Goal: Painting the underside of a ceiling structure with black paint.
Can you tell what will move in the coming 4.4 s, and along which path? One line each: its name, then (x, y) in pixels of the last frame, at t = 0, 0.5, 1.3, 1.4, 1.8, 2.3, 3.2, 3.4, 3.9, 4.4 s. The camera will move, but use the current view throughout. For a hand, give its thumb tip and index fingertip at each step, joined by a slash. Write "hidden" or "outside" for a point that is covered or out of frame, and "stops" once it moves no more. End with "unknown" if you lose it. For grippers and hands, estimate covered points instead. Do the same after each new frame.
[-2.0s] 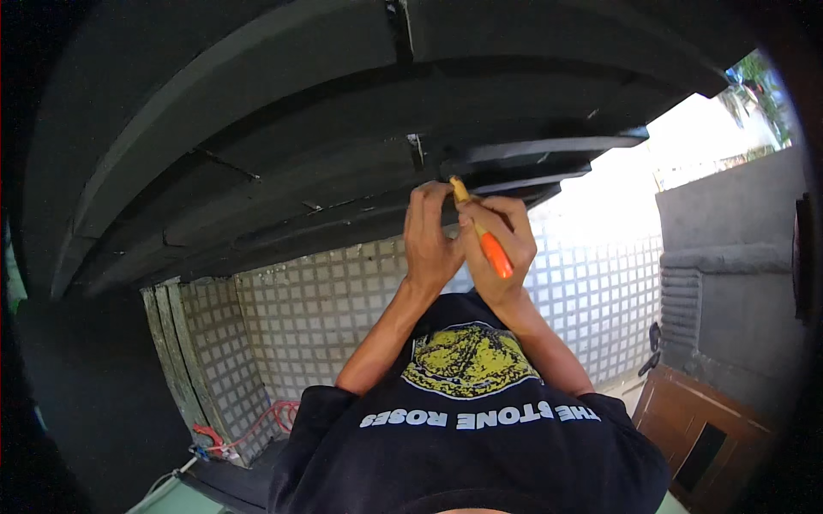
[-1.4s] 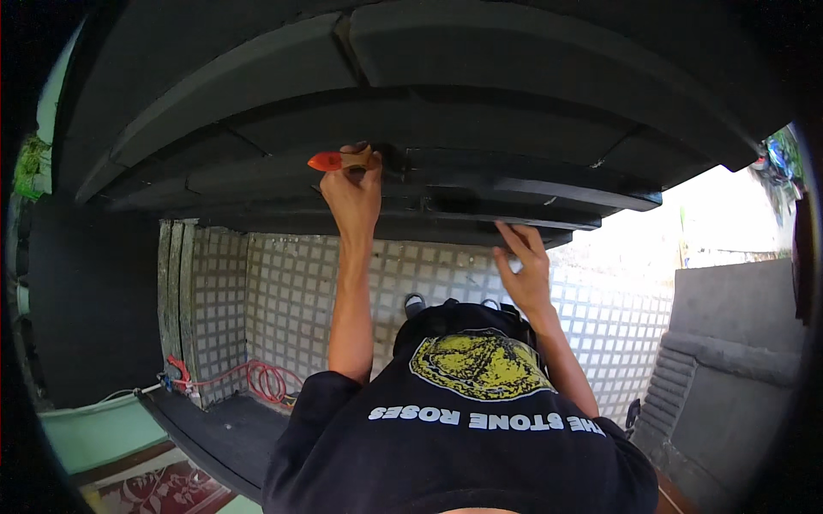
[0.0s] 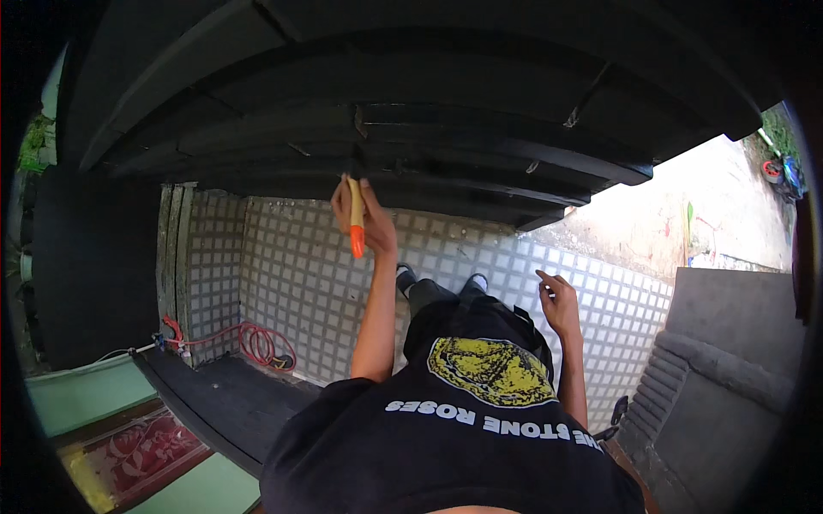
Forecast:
paintbrush with orange-tipped wooden handle: (356, 203) (392, 201) (369, 185) (353, 192) (342, 191) (324, 181) (359, 120) (282, 126) (278, 139) (280, 143)
left hand: (372, 181)/(359, 173) (404, 186)/(397, 183) (371, 168)/(363, 165) (362, 172)/(354, 168) (348, 172)/(337, 166) (331, 169)/(330, 167) (360, 123)/(354, 112) (302, 123)/(300, 115) (291, 132)/(291, 125) (298, 133)/(297, 126)
right hand: (545, 290)/(539, 272) (543, 285)/(537, 270) (553, 359)/(550, 353) (551, 346)/(548, 339) (553, 311)/(550, 305) (544, 337)/(542, 332) (525, 320)/(523, 313) (503, 282)/(500, 271) (349, 132)/(341, 117) (224, 65)/(234, 66)

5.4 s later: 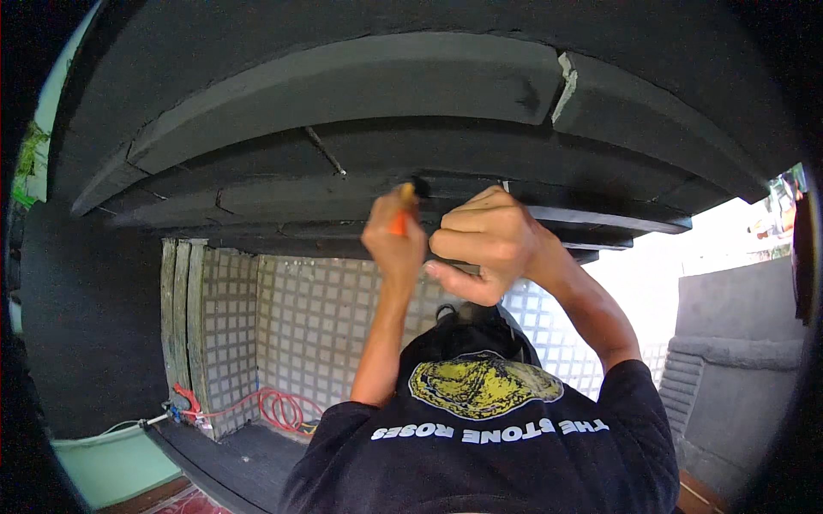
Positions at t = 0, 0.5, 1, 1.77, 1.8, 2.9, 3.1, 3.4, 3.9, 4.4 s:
paintbrush with orange-tipped wooden handle: (405, 206) (405, 211) (396, 213) (400, 212) (396, 208) (359, 198) (321, 201) (458, 213) (440, 207) (403, 200)
left hand: (409, 204)/(406, 196) (437, 208)/(432, 202) (428, 207)/(423, 204) (423, 206)/(420, 200) (421, 204)/(417, 199) (386, 196)/(383, 198) (346, 200)/(343, 195) (468, 206)/(467, 210) (454, 207)/(452, 203) (410, 205)/(409, 193)
right hand: (436, 266)/(459, 257) (399, 154)/(427, 152) (402, 209)/(428, 196) (345, 164)/(363, 153) (344, 165)/(363, 154) (343, 163)/(362, 155) (336, 164)/(357, 155) (339, 160)/(360, 152) (414, 309)/(424, 300) (520, 298)/(525, 302)

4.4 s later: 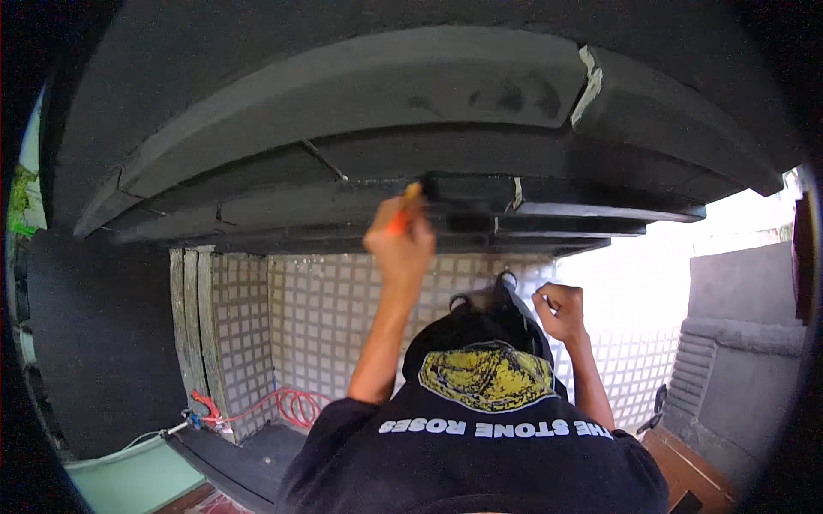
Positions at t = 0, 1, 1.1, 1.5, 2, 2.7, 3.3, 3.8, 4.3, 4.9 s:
paintbrush with orange-tipped wooden handle: (409, 204) (413, 231) (426, 241) (485, 264) (584, 231) (573, 238) (484, 240) (589, 98) (733, 106) (747, 80)
left hand: (416, 209)/(414, 197) (434, 226)/(429, 221) (445, 235)/(439, 229) (466, 269)/(453, 246) (376, 292)/(379, 286) (348, 311)/(351, 309) (359, 307)/(360, 305) (354, 318)/(356, 317) (360, 316)/(361, 314) (354, 311)/(352, 312)
right hand: (533, 298)/(538, 302) (475, 265)/(464, 232) (458, 266)/(438, 227) (462, 251)/(459, 226) (570, 196)/(590, 178) (554, 192)/(569, 181) (478, 208)/(494, 197) (564, 77)/(554, 34) (661, 83)/(666, 56) (660, 51)/(689, 68)

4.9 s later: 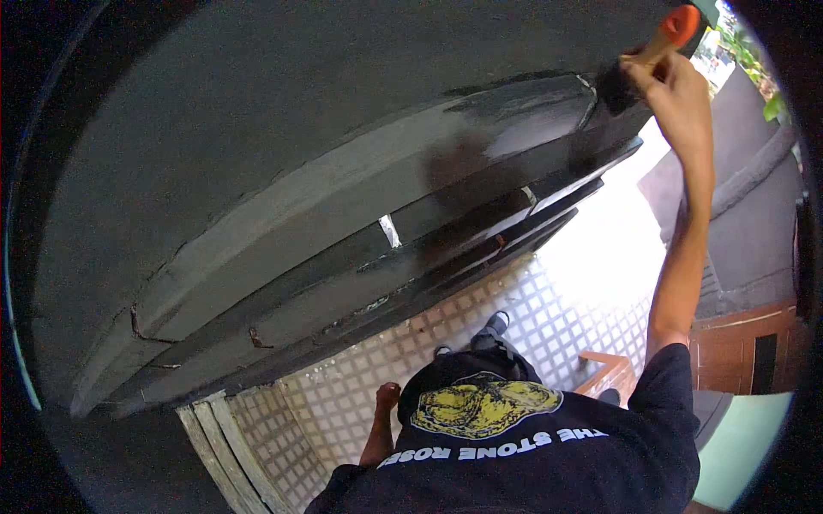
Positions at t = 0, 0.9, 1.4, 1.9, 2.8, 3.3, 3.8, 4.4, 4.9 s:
paintbrush with orange-tipped wooden handle: (651, 57) (383, 72) (568, 51) (489, 249) (298, 378) (191, 237) (246, 177) (213, 198) (269, 237)
left hand: (402, 387)/(400, 389) (414, 379)/(413, 380) (413, 392)/(411, 390) (415, 347)/(413, 338) (304, 300)/(282, 309) (263, 200)/(248, 230) (299, 169)/(266, 182) (272, 176)/(232, 184) (338, 199)/(310, 188)
right hand: (608, 65)/(617, 63) (397, 117)/(398, 90) (550, 80)/(556, 61) (424, 246)/(423, 213) (492, 302)/(470, 282) (503, 297)/(486, 294) (506, 303)/(489, 302) (517, 310)/(499, 309) (525, 301)/(508, 302)

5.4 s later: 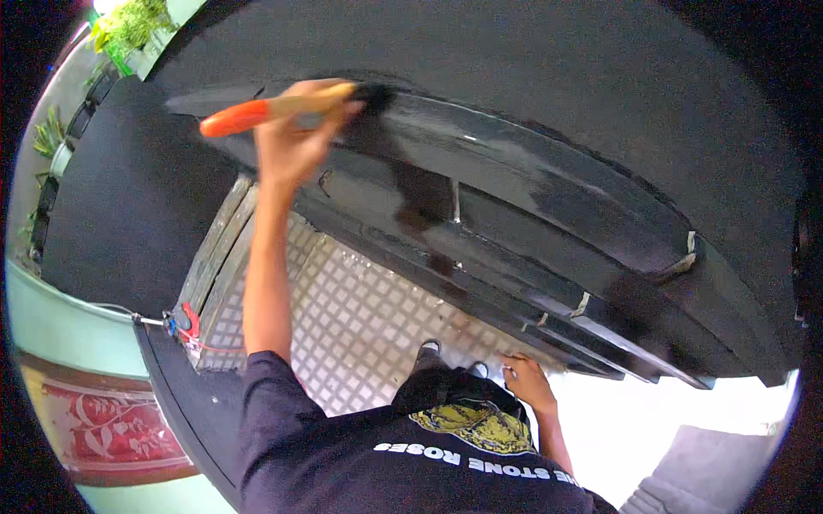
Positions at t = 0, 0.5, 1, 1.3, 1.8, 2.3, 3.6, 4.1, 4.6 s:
paintbrush with orange-tipped wooden handle: (302, 105) (306, 84) (336, 83) (353, 86) (371, 97) (518, 332) (507, 74) (598, 150) (716, 255)
left hand: (351, 109)/(344, 91) (341, 98)/(337, 77) (368, 99)/(353, 96) (411, 112)/(390, 104) (439, 118)/(422, 102) (522, 339)/(530, 326) (356, 238)/(363, 207) (364, 245)/(368, 213) (364, 243)/(369, 218)
right hand: (507, 370)/(500, 355) (512, 363)/(506, 348) (517, 364)/(510, 347) (508, 362)/(502, 346) (504, 361)/(500, 345) (519, 354)/(540, 311) (444, 87)/(490, 101) (574, 151)/(607, 156) (684, 215)/(706, 213)

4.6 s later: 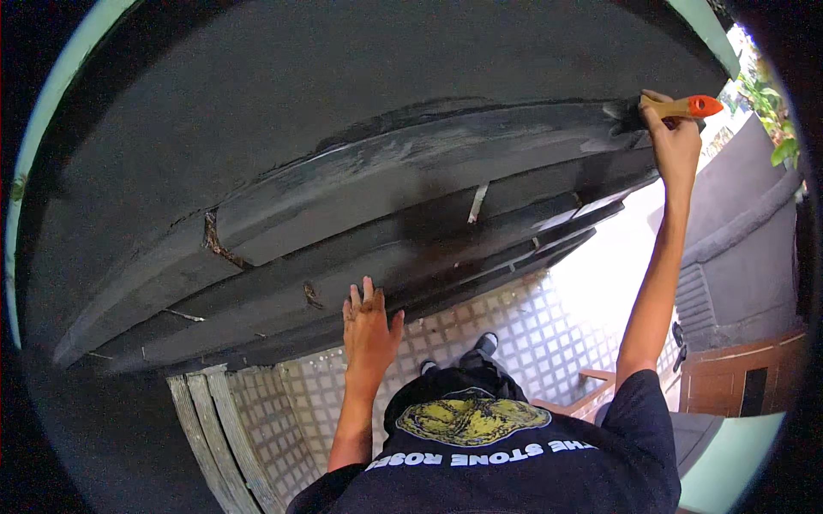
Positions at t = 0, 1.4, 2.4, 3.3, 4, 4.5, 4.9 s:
paintbrush with orange-tipped wooden handle: (664, 111) (637, 99) (573, 230) (488, 291) (478, 287) (449, 313) (368, 280)
left hand: (399, 313)/(377, 292) (402, 316)/(383, 304) (393, 321)/(382, 312) (398, 328)/(385, 313) (429, 317)/(404, 290) (453, 286)/(430, 274) (381, 244)/(357, 244)
right hand: (640, 104)/(641, 94) (594, 98)/(593, 87) (545, 205)/(556, 193) (505, 238)/(511, 222) (446, 281)/(448, 261) (486, 321)/(472, 288) (518, 294)/(505, 285)

